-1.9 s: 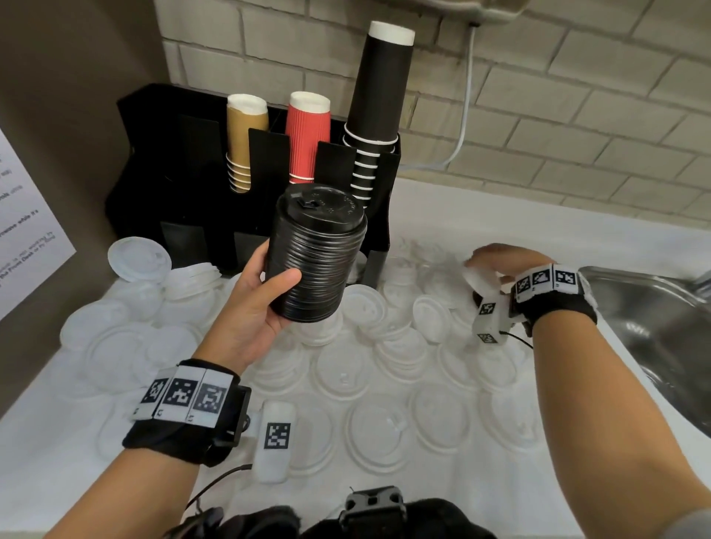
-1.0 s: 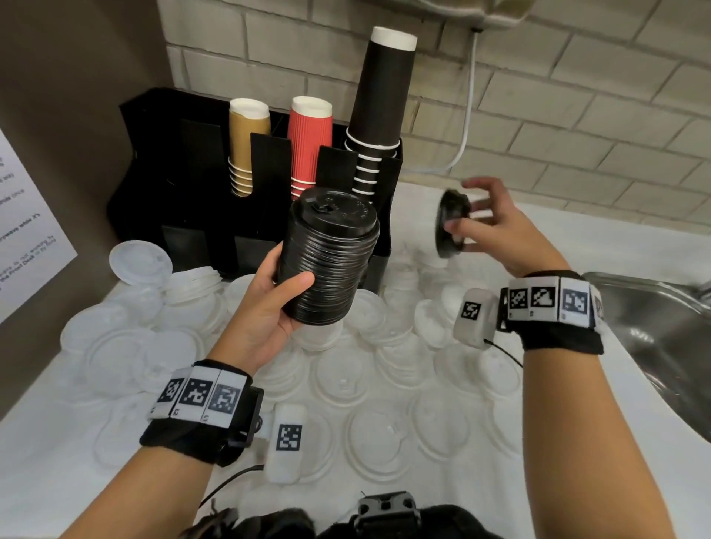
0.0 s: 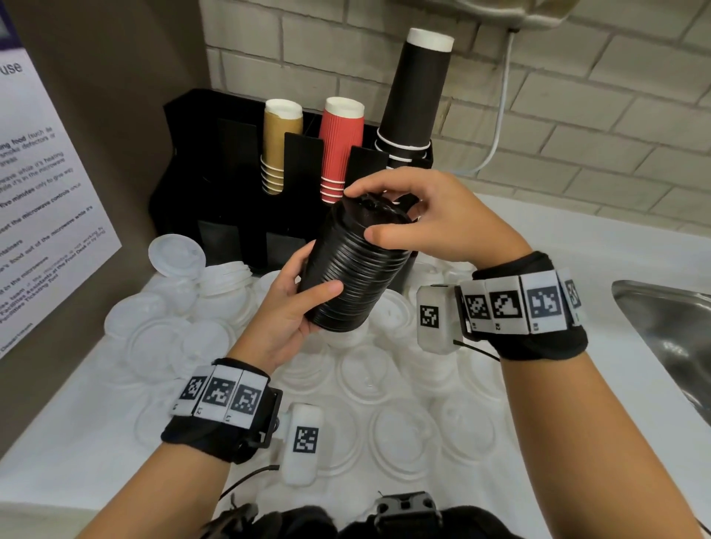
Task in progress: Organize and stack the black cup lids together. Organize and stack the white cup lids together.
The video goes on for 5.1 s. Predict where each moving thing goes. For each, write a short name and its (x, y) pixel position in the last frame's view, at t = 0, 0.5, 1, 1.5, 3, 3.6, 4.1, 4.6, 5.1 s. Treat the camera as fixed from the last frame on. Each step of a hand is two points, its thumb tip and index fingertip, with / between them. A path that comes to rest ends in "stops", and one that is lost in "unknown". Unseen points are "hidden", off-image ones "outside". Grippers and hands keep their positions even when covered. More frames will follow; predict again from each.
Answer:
stack of black cup lids: (354, 267) (252, 197) (152, 183) (135, 170) (121, 158) (203, 211) (153, 284) (119, 354) (112, 355)
left hand: (337, 285)/(329, 243) (229, 225)/(227, 190) (110, 218)/(130, 185) (91, 198)/(112, 174) (76, 169)/(100, 157) (191, 244)/(170, 200) (132, 235)/(128, 219) (121, 281)/(104, 302) (118, 291)/(101, 306)
right hand: (364, 229)/(348, 190) (324, 306)/(325, 298) (169, 454)/(116, 396) (175, 423)/(111, 378) (151, 259)/(159, 225) (233, 272)/(219, 205) (204, 324)/(174, 260) (169, 378)/(143, 326) (139, 365)/(149, 327)

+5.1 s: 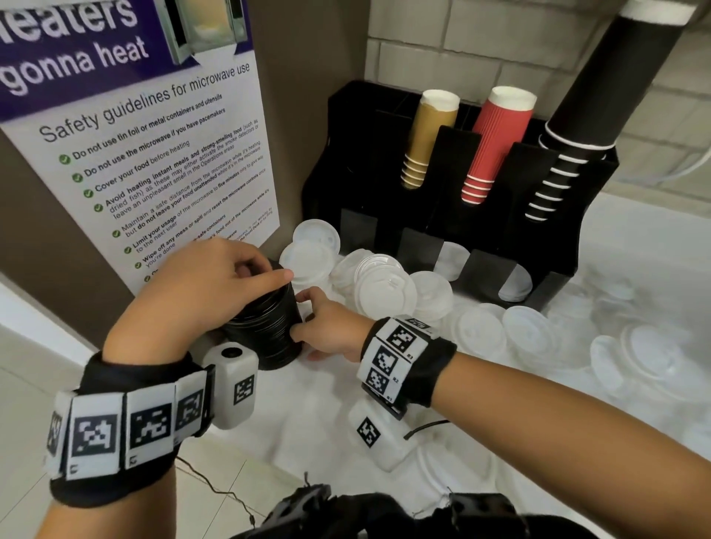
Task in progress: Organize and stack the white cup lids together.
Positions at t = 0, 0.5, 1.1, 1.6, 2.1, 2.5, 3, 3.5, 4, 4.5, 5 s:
stack of black cup lids: (264, 320) (264, 325) (249, 307) stops
stack of white cup lids: hidden hidden hidden hidden hidden (398, 261) (398, 276) (399, 282) (360, 246) (363, 231) (390, 261)
white cup lid: (450, 260) (450, 260) (450, 262) (451, 262) (471, 204) (408, 255) hidden hidden hidden hidden hidden
white cup lid: hidden hidden hidden hidden hidden hidden hidden hidden hidden (427, 297) (402, 262)
left hand: (293, 270)/(276, 280) (292, 272)/(278, 281) (434, 294)/(429, 292) (410, 282)/(413, 278) (419, 272)/(412, 244) (380, 221)/(408, 214) (378, 230)/(422, 229) (406, 248)/(414, 230) (365, 223)/(372, 192) (367, 200)/(378, 181) (389, 209)/(414, 209)
right hand: (286, 335)/(293, 301) (309, 307)/(312, 266) (444, 252)/(442, 248) (447, 252)/(456, 249) (490, 176)/(487, 172) (424, 263)/(413, 238) (396, 306)/(419, 236) (391, 314)/(418, 233) (402, 454)/(366, 392) (426, 330)/(423, 253) (387, 296)/(406, 220)

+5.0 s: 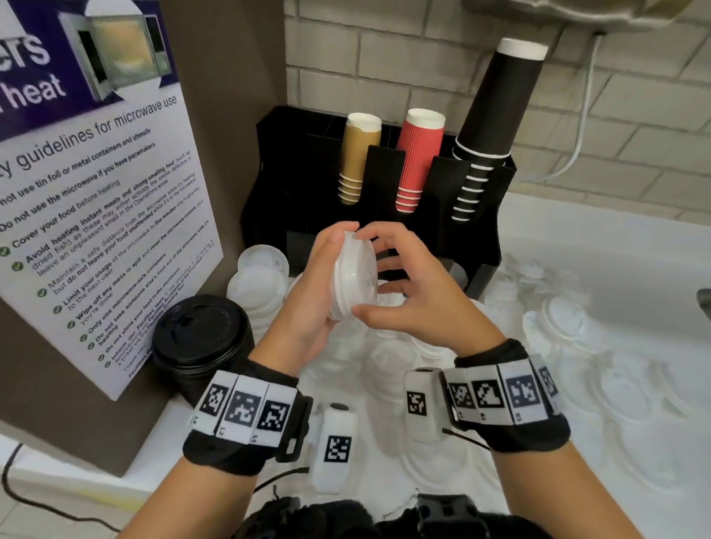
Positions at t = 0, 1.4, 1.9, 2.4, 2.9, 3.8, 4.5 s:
stack of white cup lids: (348, 277) (332, 274) (343, 270) (368, 287) (386, 283) (333, 276) (327, 278)
white cup lid: hidden (398, 373) (390, 379) (405, 278) (406, 281) hidden hidden
white cup lid: (438, 447) (438, 447) (438, 447) (438, 447) (438, 447) (401, 398) (346, 274)
left hand: (342, 228)/(361, 224) (336, 247)/(336, 219) (345, 241)/(352, 219) (376, 256)/(389, 238) (398, 258)/(395, 233) (341, 251)/(336, 228) (320, 247)/(334, 236)
right hand: (351, 311)/(357, 236) (426, 345)/(414, 294) (400, 400)/(359, 352) (401, 304)/(400, 246) (389, 314)/(396, 246) (422, 426)/(370, 373) (340, 303)/(344, 236)

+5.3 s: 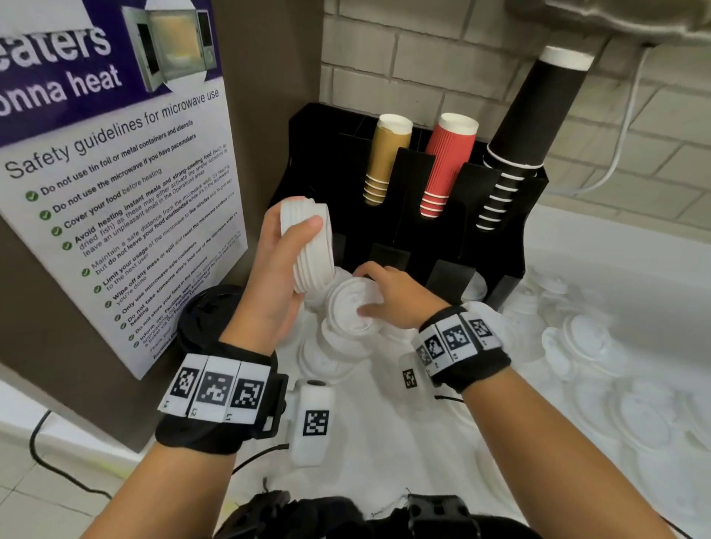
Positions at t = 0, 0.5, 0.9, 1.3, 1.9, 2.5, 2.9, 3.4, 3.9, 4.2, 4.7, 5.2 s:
stack of white cup lids: (308, 244) (328, 258) (358, 280) (353, 282) (308, 247) (302, 239) (345, 272) (354, 279) (274, 223) (269, 229) (276, 232) (276, 235)
white cup lid: (355, 306) (397, 317) (386, 283) hidden hidden hidden hidden hidden hidden hidden hidden hidden
white cup lid: (325, 359) (325, 359) (325, 359) (325, 359) (325, 359) (332, 320) (385, 273) hidden hidden hidden hidden hidden
translucent white cup lid: hidden hidden hidden hidden hidden hidden hidden hidden (329, 291) (317, 290) (313, 341) (299, 392)
left hand: (315, 221)/(314, 200) (337, 234)/(335, 213) (372, 253)/(376, 239) (367, 259)/(365, 240) (310, 221)/(308, 200) (308, 216)/(302, 193) (361, 249)/(354, 225) (366, 256)/(360, 232) (278, 194)/(273, 180) (272, 199)/(268, 187) (279, 203)/(277, 191) (281, 209)/(277, 192)
right hand: (356, 310)/(353, 276) (407, 302)/(395, 284) (393, 279)/(384, 237) (374, 281)/(367, 242) (346, 369)/(327, 328) (335, 347)/(314, 285) (384, 295)/(385, 230) (369, 305)/(375, 240) (339, 279)/(343, 257) (313, 325)/(312, 260) (331, 365)/(285, 315) (340, 372)/(320, 323)

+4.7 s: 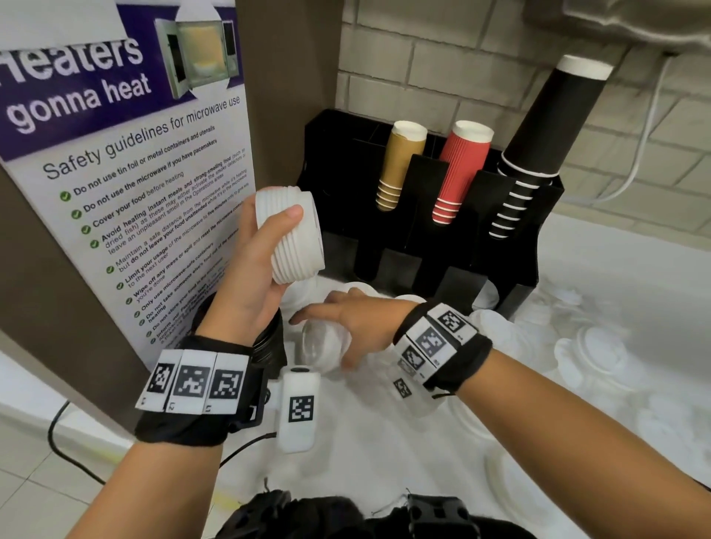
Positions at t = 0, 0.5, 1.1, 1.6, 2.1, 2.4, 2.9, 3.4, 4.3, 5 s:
stack of white cup lids: (290, 235) (291, 238) (285, 241) (301, 242) (328, 250) (349, 261) (340, 257) (313, 240) (341, 257) (277, 216)
translucent white cup lid: (323, 343) (313, 395) stops
white cup lid: hidden hidden (341, 304) (339, 306) (371, 255) (376, 260) hidden hidden hidden hidden
white cup lid: hidden hidden hidden hidden hidden hidden hidden (334, 307) (369, 257) hidden
left hand: (295, 207)/(292, 195) (296, 213)/(292, 196) (293, 215)/(286, 197) (305, 217)/(302, 198) (342, 228)/(329, 206) (359, 244)/(354, 214) (349, 242)/(339, 209) (322, 221)/(308, 195) (349, 241)/(338, 211) (289, 200)/(265, 170)
right hand: (340, 368)/(296, 317) (349, 376)/(330, 326) (341, 294)/(337, 262) (325, 317)/(322, 289) (372, 254)/(372, 226) (378, 270)/(373, 219) (368, 251)/(365, 209) (338, 333)/(323, 294) (369, 273)/(364, 215) (309, 246)/(308, 228)

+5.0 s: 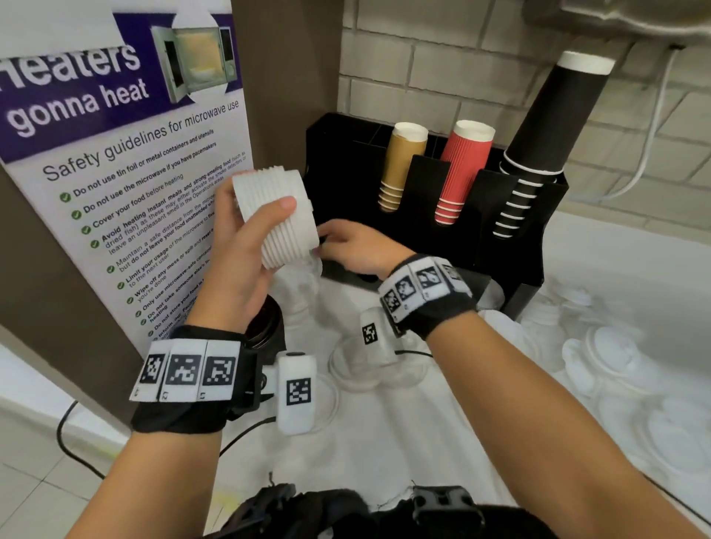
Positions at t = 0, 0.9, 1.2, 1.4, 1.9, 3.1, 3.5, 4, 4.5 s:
stack of white cup lids: (276, 217) (299, 229) (324, 239) (338, 245) (335, 239) (276, 222) (287, 219) (370, 246) (387, 262)
white cup lid: (300, 269) (365, 240) (371, 243) (371, 245) hidden hidden hidden hidden hidden
white cup lid: hidden hidden hidden hidden hidden hidden (297, 282) (421, 249) (419, 262)
left hand: (286, 201)/(264, 172) (313, 215)/(290, 187) (337, 230)/(314, 198) (352, 240)/(330, 201) (350, 231)/(324, 194) (289, 213)/(265, 176) (299, 213)/(276, 179) (386, 244)/(361, 206) (401, 263)/(379, 218)
right hand: (310, 248)/(309, 230) (354, 246)/(364, 205) (375, 249)/(374, 216) (374, 247)/(369, 208) (361, 239)/(358, 197) (293, 331)/(263, 294) (296, 295)/(290, 250) (421, 260)/(428, 222) (419, 270)/(419, 219)

